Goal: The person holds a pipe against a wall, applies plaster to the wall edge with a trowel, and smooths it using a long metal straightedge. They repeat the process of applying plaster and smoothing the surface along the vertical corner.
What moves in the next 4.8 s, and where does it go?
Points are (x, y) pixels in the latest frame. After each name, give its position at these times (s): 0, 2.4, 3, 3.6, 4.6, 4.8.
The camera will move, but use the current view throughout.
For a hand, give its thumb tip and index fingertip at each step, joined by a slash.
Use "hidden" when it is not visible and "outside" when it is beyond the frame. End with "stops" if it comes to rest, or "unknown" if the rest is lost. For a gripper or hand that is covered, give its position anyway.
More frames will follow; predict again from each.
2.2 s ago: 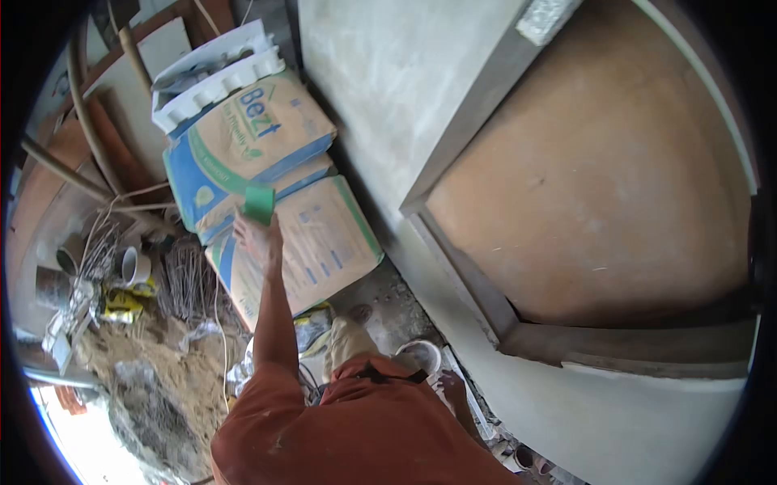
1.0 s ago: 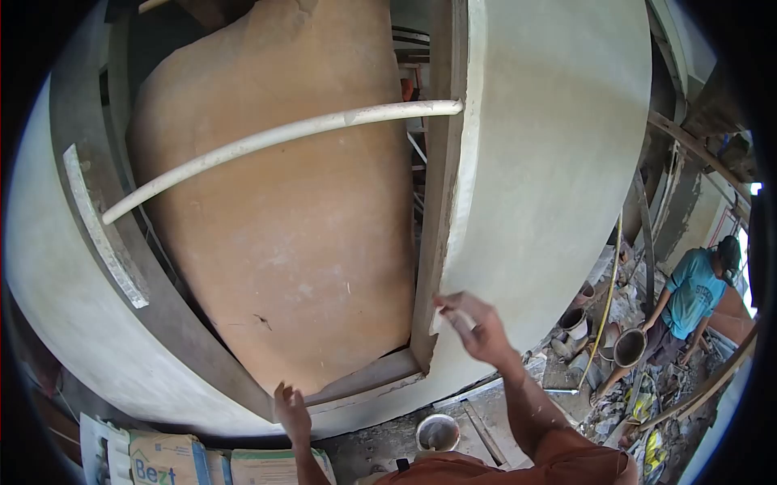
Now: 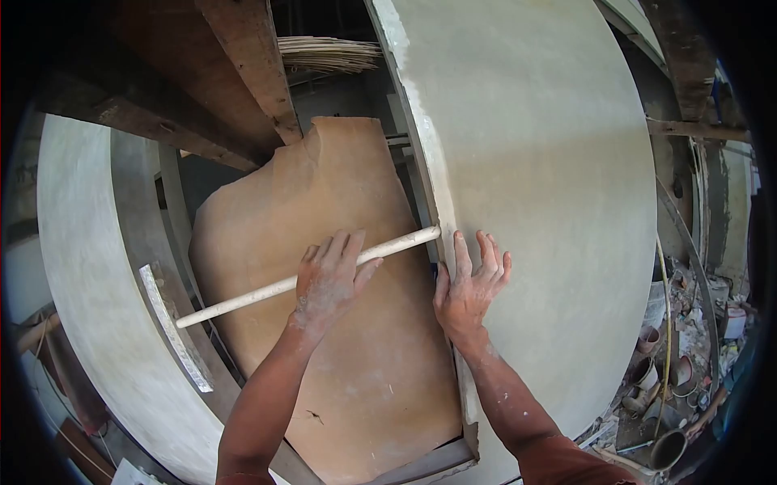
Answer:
white plastic pipe: (310, 278) (329, 252) (300, 280) stops
left hand: (374, 258)/(359, 231) (269, 283)/(258, 260) (282, 306)/(275, 305) (265, 292)/(253, 297) (270, 308)/(261, 312) (266, 305)/(262, 306)
right hand: (448, 264)/(461, 232) (442, 259)/(432, 227) (447, 256)/(415, 231) (449, 260)/(410, 232) (430, 241)/(407, 215) (430, 232)/(413, 211)

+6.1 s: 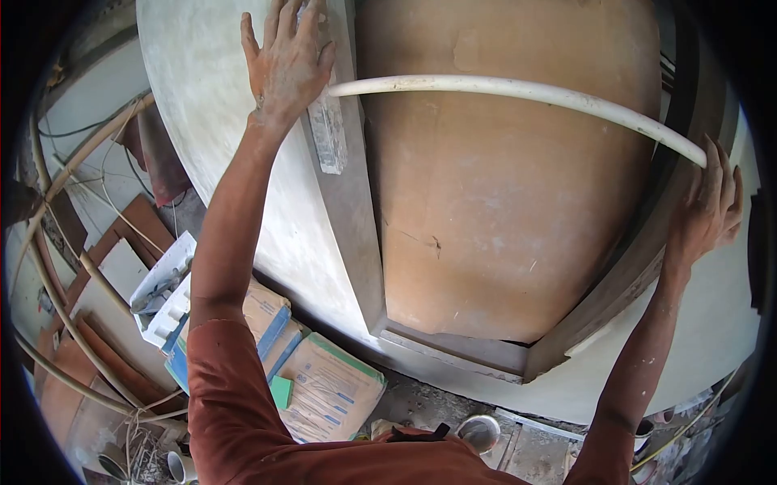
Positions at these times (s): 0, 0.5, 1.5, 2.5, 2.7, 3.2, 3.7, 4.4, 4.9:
white plastic pipe: (528, 90) (528, 90) (529, 87) (550, 87) (576, 95) (530, 86) (525, 86) (559, 98) (551, 96)
short plaster-crusted metal bar: (322, 97) (322, 97) (322, 97) (322, 97) (322, 97) (322, 97) (322, 97) (326, 77) (325, 79)
left hand: (329, 38)/outside (328, 41)/outside (392, 80)/(373, 85) (391, 84)/(379, 74) (401, 78)/(388, 75) (409, 99)/(392, 100) (356, 110)/(347, 84) (355, 111)/(351, 75) (360, 112)/(351, 72)
right hand: (705, 166)/(708, 137) (705, 165)/(707, 139) (708, 161)/(712, 135) (707, 166)/(713, 152) (710, 169)/(714, 157) (702, 154)/(706, 130) (704, 155)/(704, 131) (709, 153)/(708, 121) (688, 107)/(698, 129)

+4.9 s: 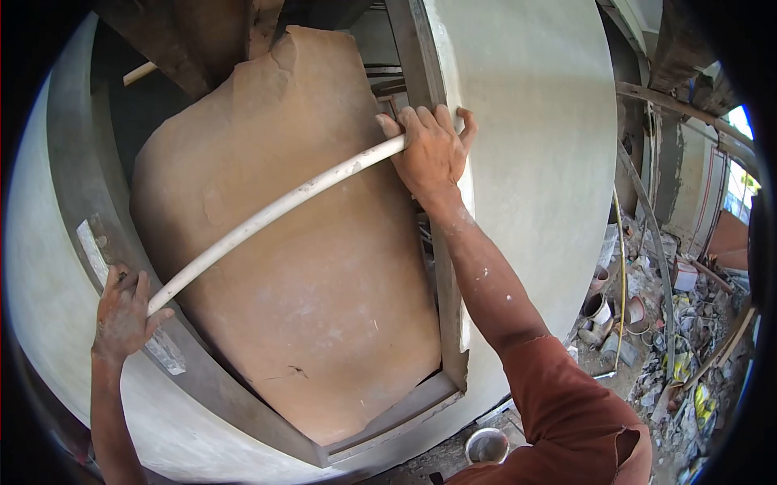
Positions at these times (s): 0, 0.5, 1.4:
white plastic pipe: (279, 207) (277, 210) (254, 228)
right hand: (387, 117)/(407, 123) (385, 118)/(406, 123) (369, 129)/(388, 131)

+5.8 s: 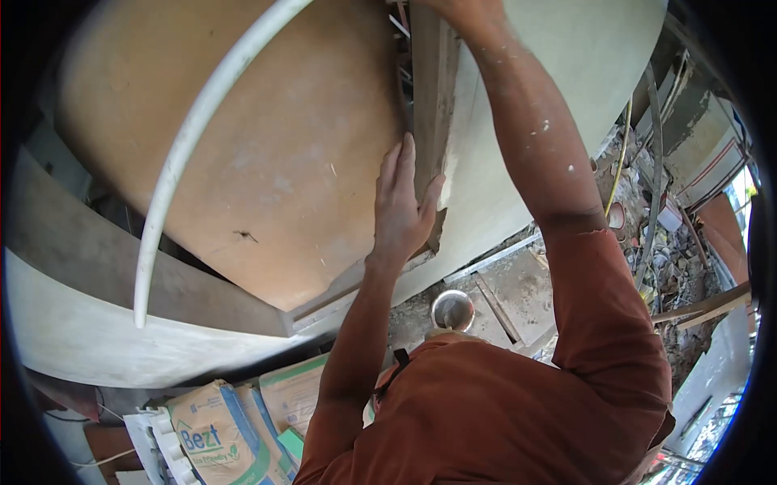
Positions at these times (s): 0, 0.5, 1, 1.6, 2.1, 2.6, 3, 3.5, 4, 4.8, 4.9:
white plastic pipe: (206, 103) (201, 114) (458, 92) (656, 171) (651, 180) (641, 206) (628, 253) (622, 281) (560, 310) (546, 326) (546, 326)
long metal straightedge: (437, 73) outside outside hidden hidden hidden outside (348, 177) (344, 275) (316, 408) (323, 428)
left hand: (436, 173)/(411, 138) (442, 141)/(429, 123) (452, 81)/(440, 57) outside outside outside (360, 56)/(352, 49) (365, 205)/(356, 157) (410, 310)/(382, 283) (388, 399)/(370, 387) (392, 413)/(369, 401)
right hand: outside outside (605, 212)/(613, 213) (604, 253)/(602, 244) (610, 256)/(606, 247) (593, 273)/(597, 266) (598, 279)/(601, 280) (607, 276)/(604, 285) (568, 291)/(565, 297) (544, 314)/(544, 320) (540, 321)/(540, 325)

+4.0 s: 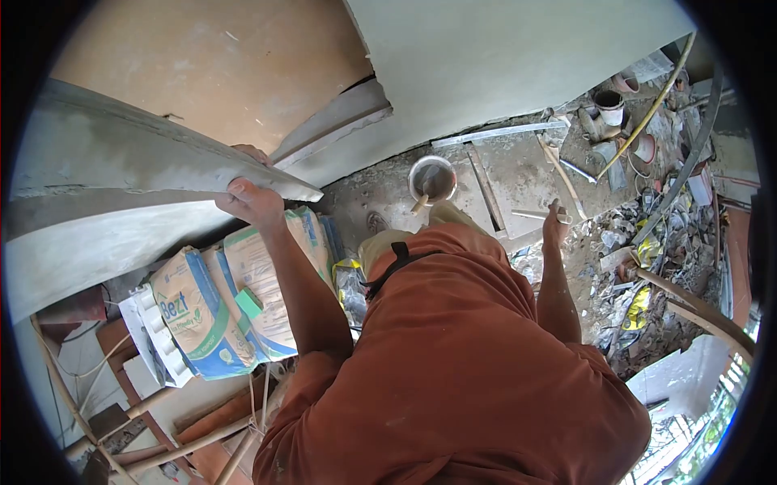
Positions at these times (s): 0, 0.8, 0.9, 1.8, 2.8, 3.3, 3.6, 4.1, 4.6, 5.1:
white plastic pipe: (540, 216) (521, 228) (521, 227) (473, 177) (383, 208) (370, 210) (297, 293) (389, 221) (451, 175) hidden
long metal straightedge: (170, 158) (209, 277) (214, 298) (292, 353) (329, 358) (388, 395) (392, 399) (374, 403) (356, 398) (338, 403)
left hand: (229, 188)/(243, 151) (271, 275)/(271, 257) (271, 291)/(265, 273) (312, 306)/(294, 319) (327, 301)/(315, 311) (350, 326)/(339, 344) (357, 330)/(347, 342) (359, 340)/(354, 348) (359, 336)/(355, 339) (347, 338)/(349, 336)
right hand: (555, 197)/(552, 203) (521, 213)/(521, 220) (515, 219)/(515, 223) (483, 182)/(477, 178) (409, 195)/(406, 198) (368, 180)/(373, 181) (237, 271)/(252, 263) (275, 305)/(268, 301) (414, 197)/(416, 196) (419, 199)/(421, 197)

